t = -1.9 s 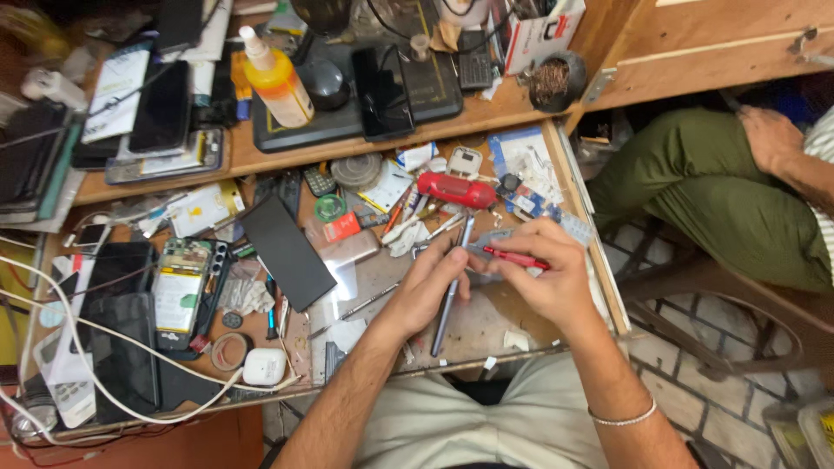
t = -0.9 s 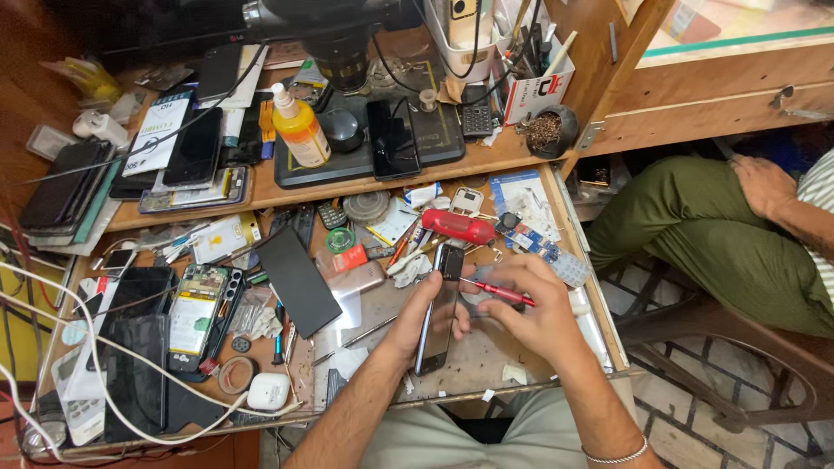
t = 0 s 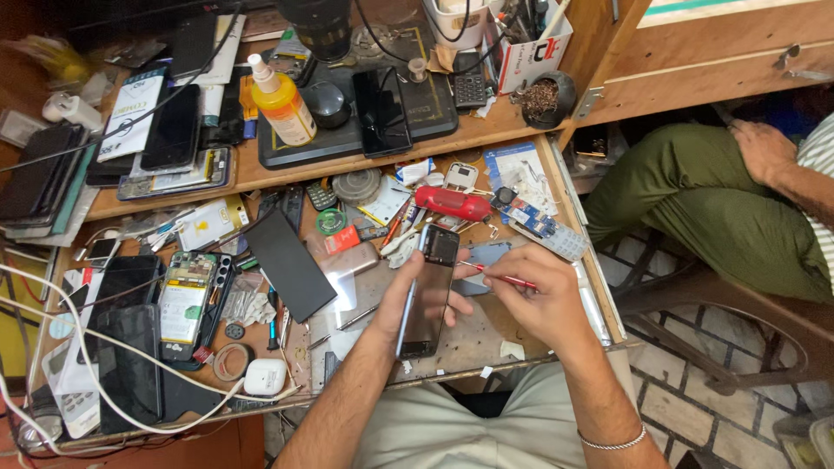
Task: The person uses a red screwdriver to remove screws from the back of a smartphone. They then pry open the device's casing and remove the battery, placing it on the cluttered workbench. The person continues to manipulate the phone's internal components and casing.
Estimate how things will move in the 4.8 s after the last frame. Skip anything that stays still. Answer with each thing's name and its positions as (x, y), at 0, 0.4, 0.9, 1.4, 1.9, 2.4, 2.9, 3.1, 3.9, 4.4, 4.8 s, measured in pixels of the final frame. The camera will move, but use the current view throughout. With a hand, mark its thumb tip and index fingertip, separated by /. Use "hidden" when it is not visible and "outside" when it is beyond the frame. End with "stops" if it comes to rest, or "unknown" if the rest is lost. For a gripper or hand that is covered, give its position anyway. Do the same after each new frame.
smartphone with open back: (427, 292) (426, 294) (422, 297) (425, 297) (426, 312) (426, 321) (428, 317) (423, 318) (425, 313) (421, 311) (418, 309)
left hand: (414, 251)/(464, 254) (403, 247)/(468, 251) (401, 247)/(471, 257) (404, 253)/(470, 255) (431, 274)/(464, 253) (439, 285)/(466, 263) (440, 278)/(464, 262) (435, 276)/(463, 262) (431, 268)/(461, 252) (418, 260)/(478, 257) (408, 256)/(471, 242)

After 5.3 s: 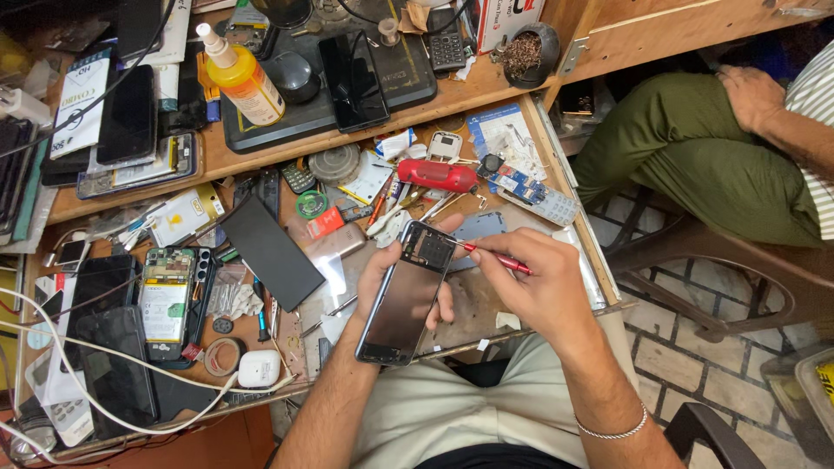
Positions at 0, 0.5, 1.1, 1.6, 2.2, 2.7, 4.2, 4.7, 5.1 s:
smartphone with open back: (405, 293) (416, 303) (417, 303) (417, 304) (416, 300) (416, 300) (433, 269) (418, 298) (411, 297)
red screwdriver: (498, 258) (486, 260) (480, 255) (494, 259) (501, 259) (502, 264) (491, 261) (465, 253) (478, 249)
left hand: (394, 243)/(456, 221) (437, 264)/(461, 226) (431, 261)/(457, 230) (428, 261)/(455, 233) (420, 252)/(449, 227) (415, 249)/(453, 227) (434, 264)/(459, 232) (429, 259)/(451, 225) (418, 249)/(445, 215)

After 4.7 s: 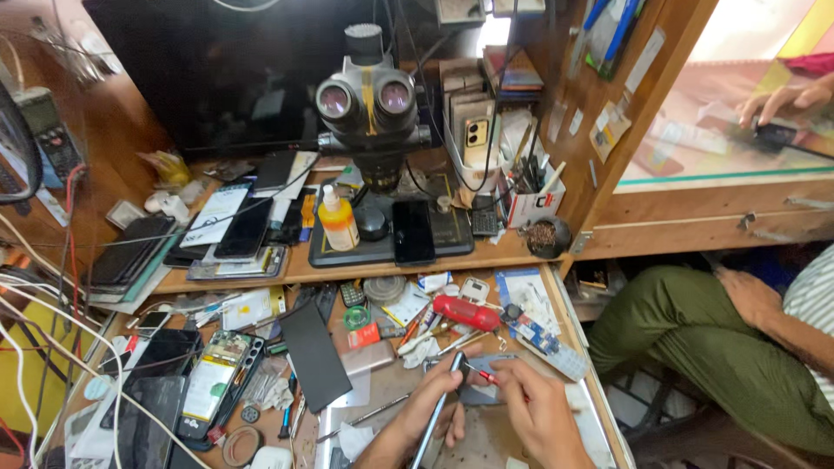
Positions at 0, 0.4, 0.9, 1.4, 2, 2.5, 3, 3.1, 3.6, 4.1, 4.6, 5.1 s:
smartphone with open back: (439, 413) (434, 409) (440, 413) (438, 414) (436, 412) (440, 414) (443, 414) (447, 402) (458, 387) (484, 397) (449, 385) (433, 420)
red screwdriver: (485, 377) (497, 374) (507, 381) (504, 380) (519, 383) (516, 376) (519, 387) (515, 385) (488, 383) (512, 400) (500, 389) (504, 389)
left hand: (454, 375)/(475, 352) (447, 364)/(471, 342) (455, 366)/(480, 352) (451, 366)/(477, 351) (447, 362)/(474, 348) (451, 361)/(489, 358) (450, 369)/(482, 358) (449, 370)/(481, 356) (459, 386)/(479, 362) (476, 399)/(491, 376) (455, 381)/(475, 359) (454, 373)/(475, 354)
right hand: (498, 384)/(498, 364) (494, 377)/(490, 365) (500, 386)/(503, 360) (490, 391)/(498, 354) (505, 383)/(504, 370) (503, 373)/(503, 361) (501, 379)/(501, 371) (498, 377)/(500, 370) (494, 390)/(499, 380) (507, 383)/(517, 363) (488, 396)/(497, 372) (492, 392)/(497, 372)

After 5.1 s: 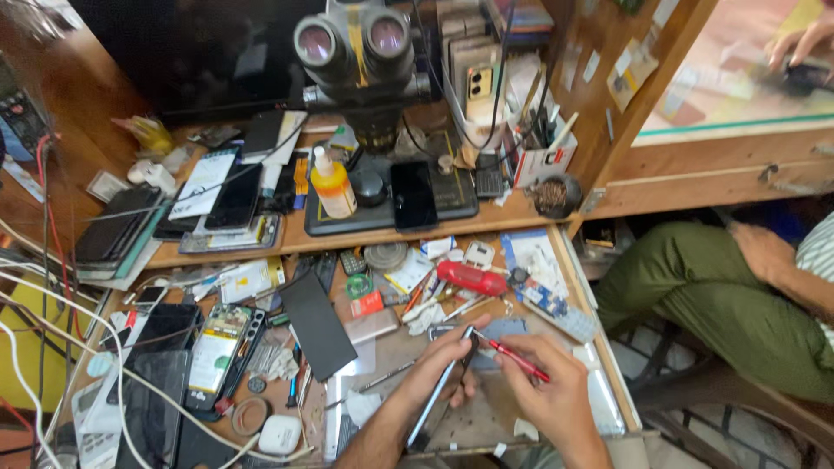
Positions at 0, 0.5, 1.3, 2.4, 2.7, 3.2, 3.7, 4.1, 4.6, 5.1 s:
smartphone with open back: (440, 388) (440, 385) (435, 381) (424, 362) (428, 368) (434, 371) (435, 370) (440, 365) (456, 352) (460, 352)
red screwdriver: (515, 358) (517, 353) (520, 353) (540, 402) (535, 347) (528, 352) (485, 352) (495, 347) (470, 362) (507, 363)
left hand: (462, 342)/(483, 321) (467, 338)/(486, 317) (447, 328)/(474, 313) (409, 304)/(457, 304) (419, 310)/(463, 313) (430, 311)/(483, 323) (423, 302)/(484, 311) (433, 304)/(475, 298) (449, 317)/(468, 302) (460, 325)/(476, 311)
right hand: (502, 361)/(508, 341) (507, 347)/(511, 326) (506, 352)/(507, 339) (530, 414)/(518, 395) (524, 353)/(522, 339) (512, 355)/(514, 339) (470, 351)/(469, 345) (480, 344)/(479, 340) (473, 358)/(474, 353) (496, 365)/(500, 357)

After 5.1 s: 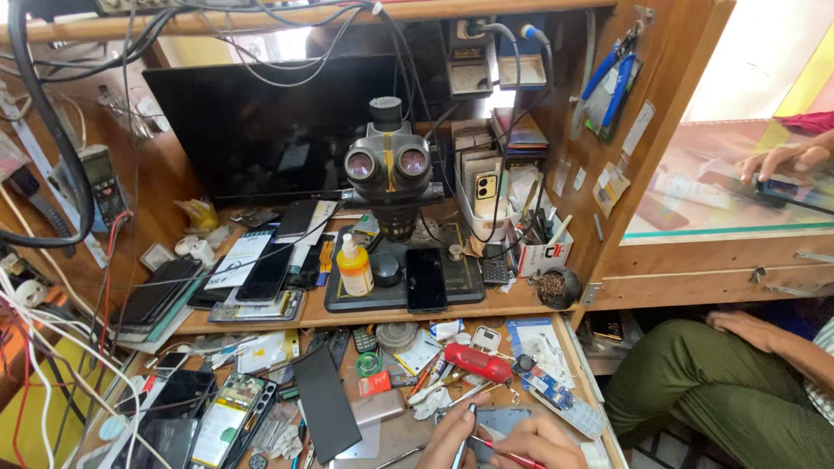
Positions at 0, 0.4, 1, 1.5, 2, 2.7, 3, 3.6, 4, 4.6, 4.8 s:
smartphone with open back: (465, 443) (465, 447) (464, 453) (453, 462) (450, 453) (452, 463) (451, 461) (440, 459) (426, 444) (430, 414) (430, 419)
red screwdriver: (512, 456) (509, 448) (508, 450) (503, 441) (503, 431) (505, 440) (514, 439) (541, 445) outside outside outside
left hand: (465, 413)/(482, 399) (464, 411)/(484, 399) (466, 411)/(486, 402) (459, 399)/(481, 391) (453, 390)/(477, 384) (453, 397)/(483, 393) (450, 395)/(481, 394) (436, 388)/(487, 398) (398, 385)/(435, 371) (419, 391)/(446, 375) (407, 387)/(454, 372)
right hand: (501, 458)/(505, 449) (497, 463)/(504, 428) (495, 465)/(503, 429) (493, 449)/(495, 418) (488, 435)/(487, 417) (492, 438)/(488, 420) (499, 436)/(496, 421) (526, 438)/(525, 422) outside outside/(441, 449) outside/(474, 444)

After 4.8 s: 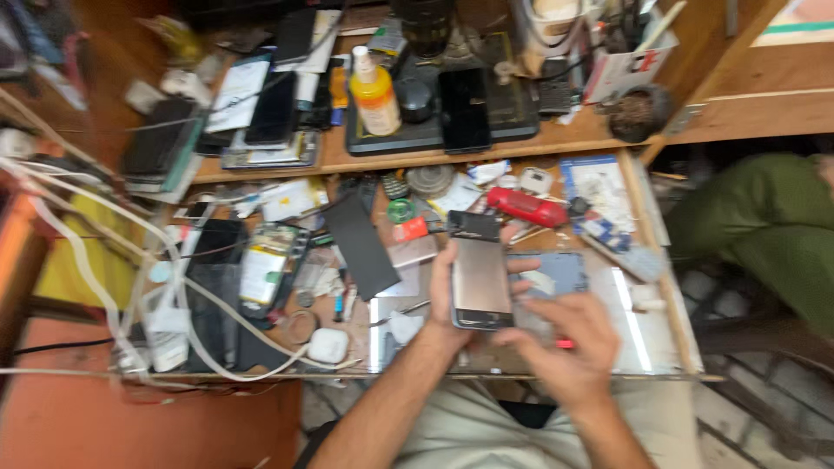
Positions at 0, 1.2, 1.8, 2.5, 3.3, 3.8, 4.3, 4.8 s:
smartphone with open back: (478, 271) (497, 270) (500, 282) (514, 280) (515, 300) (506, 302) (534, 298) (515, 300)
left hand: (452, 239)/(508, 223) (492, 248)/(506, 237) (493, 251)/(512, 264) (536, 286)/(532, 278) (536, 306)/(534, 293) (522, 305)/(529, 297) (516, 293)/(525, 278) (527, 306)/(533, 276)
right hand: (502, 334)/(533, 302) (537, 312)/(531, 299) (547, 295)/(552, 268) (541, 286)/(556, 282) (548, 313)/(557, 309) (552, 306)/(565, 308) unknown

